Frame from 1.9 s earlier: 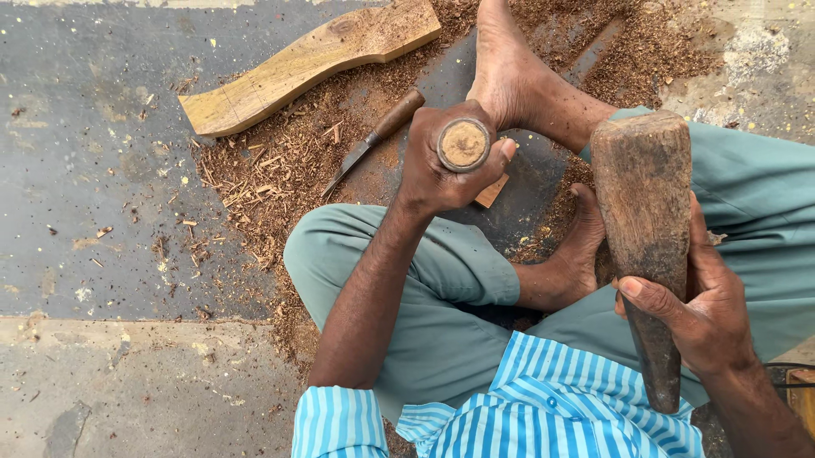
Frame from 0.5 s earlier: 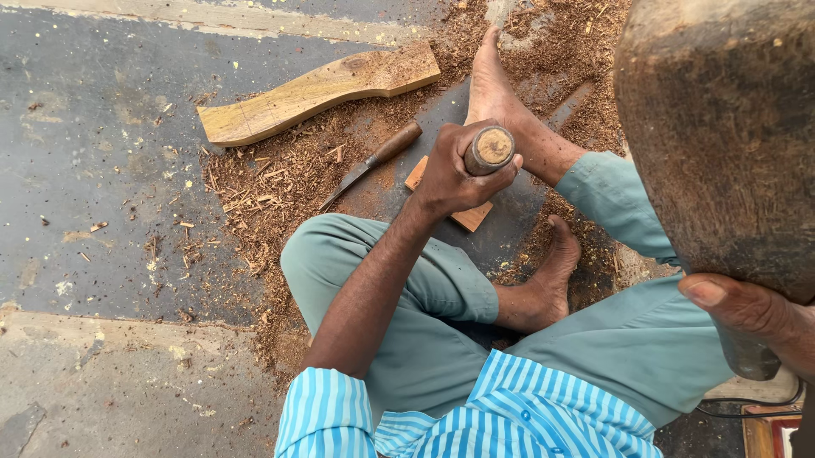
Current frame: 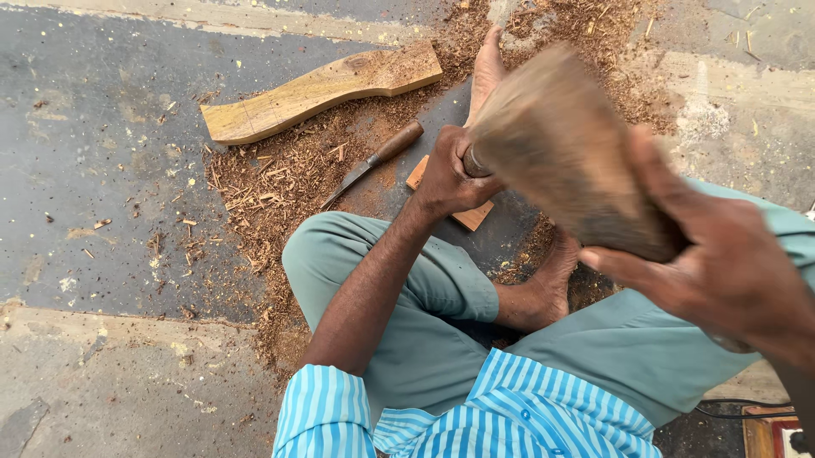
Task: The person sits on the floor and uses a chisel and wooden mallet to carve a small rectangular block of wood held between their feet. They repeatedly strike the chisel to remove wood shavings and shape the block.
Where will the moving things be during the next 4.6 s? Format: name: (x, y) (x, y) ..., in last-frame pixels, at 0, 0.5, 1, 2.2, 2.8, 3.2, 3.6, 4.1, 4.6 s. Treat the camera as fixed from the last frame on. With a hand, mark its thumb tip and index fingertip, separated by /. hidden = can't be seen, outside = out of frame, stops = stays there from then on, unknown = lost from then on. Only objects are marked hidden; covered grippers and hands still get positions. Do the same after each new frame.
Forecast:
wooden mallet: (586, 172) (703, 137) (739, 190) (718, 111) (570, 130) (707, 86) (572, 132) (688, 173) (776, 175)
wide chisel with blue blade: (476, 160) (478, 165) (466, 133) (469, 129) (472, 158) (496, 160) (483, 142) (477, 126) (505, 133)
left hand: (515, 174)/(509, 158) (512, 170)/(495, 165) (499, 147)/(488, 147) (500, 149)/(487, 146) (512, 166)/(506, 138) (521, 174)/(513, 151) (538, 147)/(534, 116) (504, 142)/(497, 130) (527, 156)/(525, 126)
right hand: (603, 265)/(661, 126) (661, 268)/(714, 175) (712, 264)/(707, 252) (694, 229)/(698, 183) (620, 224)/(627, 93) (624, 225)/(656, 147) (578, 217)/(613, 90) (668, 258)/(711, 177) (739, 252)/(741, 252)

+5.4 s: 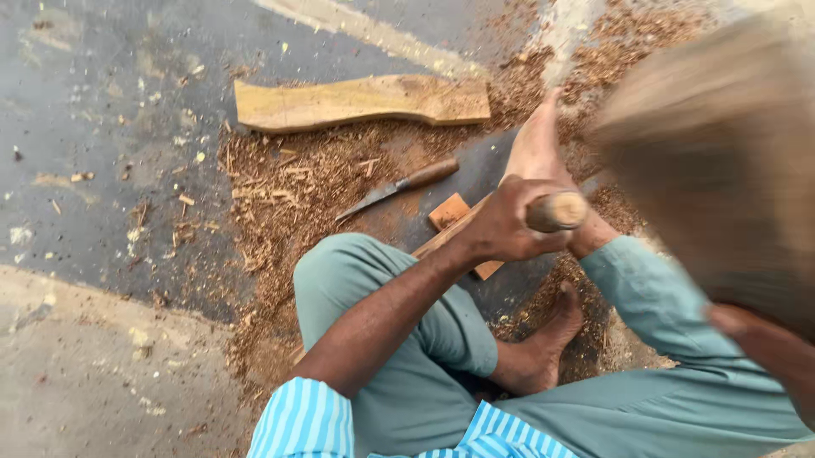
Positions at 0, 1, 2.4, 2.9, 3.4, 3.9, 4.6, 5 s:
wooden mallet: (726, 184) (590, 229) (582, 360) (574, 357) (613, 256) (580, 235) (587, 285) (507, 357)
wide chisel with blue blade: (551, 212) (531, 210) (507, 198) (515, 205) hidden hidden (521, 151) (346, 151)
left hand: (562, 237)/(567, 209) (539, 236)/(531, 224) (519, 197)/(497, 196) (523, 209)/(508, 203) (506, 239)/(517, 195) (487, 209)/(486, 169) (529, 126)/(509, 119) (425, 147)/(399, 122)
right hand: (659, 308)/(686, 223) (596, 250)/(615, 208) (571, 399)/(580, 339) (565, 402)/(574, 341) (578, 351)/(679, 265) (562, 325)/(644, 215) (580, 317)/(634, 252) (513, 354)/(514, 344)

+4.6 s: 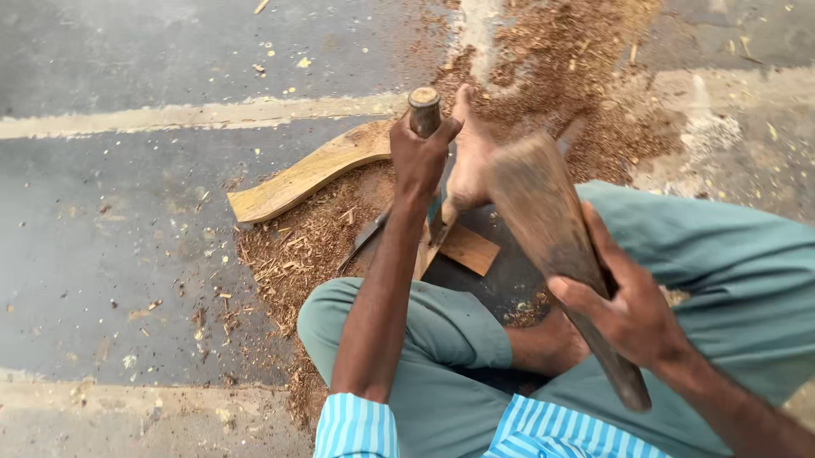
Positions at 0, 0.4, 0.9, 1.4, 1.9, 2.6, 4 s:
wooden mallet: (558, 248) (555, 341) (557, 336) (562, 327) (572, 329) (573, 328) (675, 94)
wide chisel with blue blade: (429, 159) (324, 211) (321, 227) stops
narrow chisel with dark blade: (367, 235) (367, 235) (387, 225) (393, 175) (422, 185) (379, 190) (435, 221)
left hand: (454, 127)/(439, 128) (399, 177)/(370, 166) (417, 215)/(414, 198) (461, 171)/(448, 152) (492, 177)/(475, 149) (461, 173)/(447, 162) (482, 206)/(470, 199)
right hand: (562, 282)/(592, 200) (555, 336)/(563, 326) (545, 341)/(565, 326) (551, 327)/(560, 326) (559, 328)/(566, 326) (566, 327)/(574, 321) (631, 193)/(651, 129)

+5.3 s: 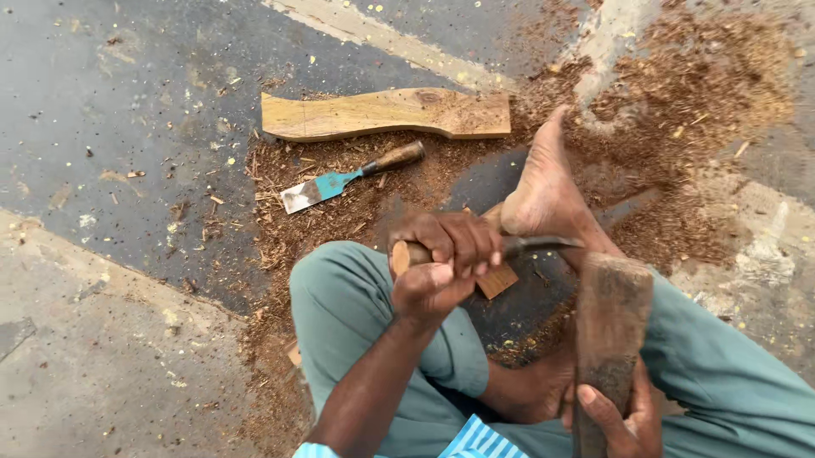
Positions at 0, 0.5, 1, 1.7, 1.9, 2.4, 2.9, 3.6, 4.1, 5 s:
wooden mallet: (609, 350) (633, 365) (632, 234) (803, 230) (641, 252) (699, 325) (654, 330) (749, 286) outside (806, 415)
narrow chisel with dark blade: (478, 249) (495, 204) (547, 198) (559, 169) (506, 236) (574, 163) (498, 155) (566, 180) (549, 162) (578, 186)
left hand: (463, 290)/(454, 286) (531, 215)/(518, 216) (572, 219)/(559, 204) (586, 182)/(573, 173) (544, 258)/(522, 250) (577, 191)/(570, 188) (524, 177)/(497, 185) (581, 196)/(576, 183) (566, 170)/(558, 156) (590, 212)/(573, 211)
right hand: (585, 391)/(602, 340) (609, 414)/(621, 373) (636, 291)/(695, 191) (682, 224)/(731, 185) (620, 290)/(692, 207) (652, 359)/(679, 330) (620, 361)/(635, 333) (659, 270)/(762, 179) (681, 233)/(797, 141) (718, 332)/(802, 278)

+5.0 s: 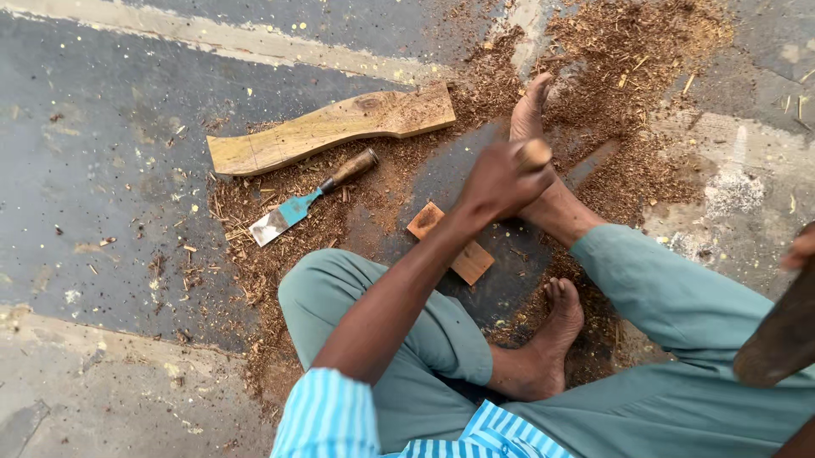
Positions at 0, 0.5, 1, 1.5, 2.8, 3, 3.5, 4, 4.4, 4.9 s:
wooden mallet: (779, 337) (652, 233) (651, 256) (646, 265) (623, 140) (558, 167) (616, 227) (605, 284) (611, 284) (616, 276)
narrow chisel with dark blade: (527, 159) (471, 272) (534, 138) (509, 110) (458, 197) (457, 202) (444, 231) (403, 297) (394, 168) (387, 242)
left hand: (544, 181)/(529, 184) (546, 191)/(538, 184) (559, 156)/(557, 137) (526, 136)/(516, 140) (491, 201)/(484, 187) (484, 209)/(470, 206) (484, 230)/(465, 202) (403, 341)/(414, 318) (425, 164)/(446, 166) (397, 225)/(384, 229)
right hand: (686, 273)/(756, 205) (625, 254)/(679, 184) (622, 264)/(644, 232) (622, 283)/(633, 264) (558, 230)/(617, 95) (555, 244)/(619, 106) (595, 283)/(659, 170) (583, 303)/(600, 271) (583, 311)/(601, 277) (587, 304)/(605, 269)

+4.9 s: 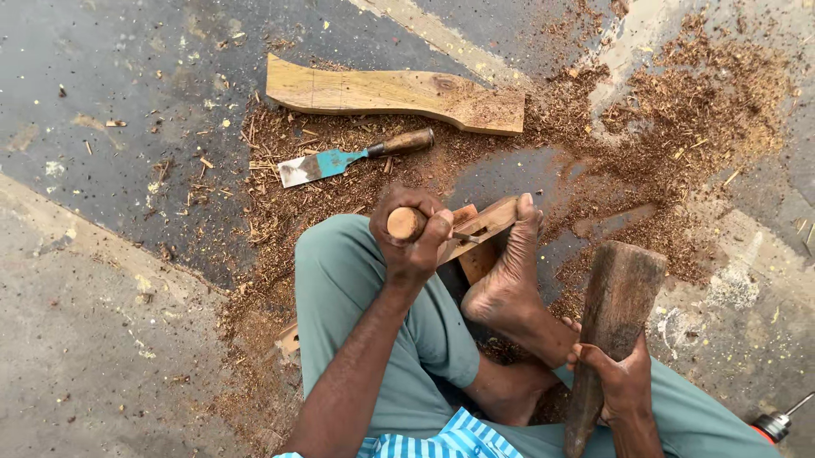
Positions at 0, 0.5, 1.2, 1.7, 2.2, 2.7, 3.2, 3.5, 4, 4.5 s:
wooden mallet: (611, 331) (466, 365) (395, 336) (369, 377) (408, 378) (377, 406) (378, 425) (388, 354) (327, 436) (515, 394)
narrow chisel with dark blade: (427, 228) (437, 265) (443, 254) (458, 294) (457, 302) (410, 278) (405, 274) (414, 271) (412, 273) (425, 188)
left hand: (443, 215)/(429, 214) (450, 272)/(435, 281) (438, 266)/(425, 271) (506, 273)/(488, 265) (439, 286)/(428, 280) (416, 286)/(409, 283) (408, 279)/(400, 277) (412, 284)/(407, 278) (422, 270)/(414, 267) (455, 188)/(445, 161)
right hand: (577, 348)/(600, 320) (500, 439)/(524, 344) (431, 405)/(361, 372) (439, 405)/(380, 381) (476, 412)/(479, 393) (448, 429)/(465, 405) (476, 451)/(469, 405) (428, 419)/(374, 372) (408, 399)/(365, 330) (505, 318)/(523, 261)

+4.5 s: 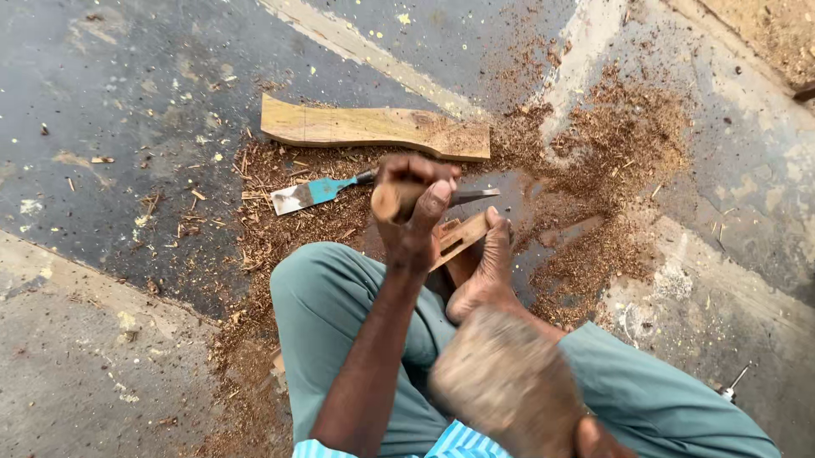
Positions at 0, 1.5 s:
wooden mallet: (509, 388) outside
narrow chisel with dark blade: (427, 198) (477, 216)
left hand: (453, 197)/(442, 175) (498, 223)/(488, 217)
right hand: (493, 319)/(502, 267) outside

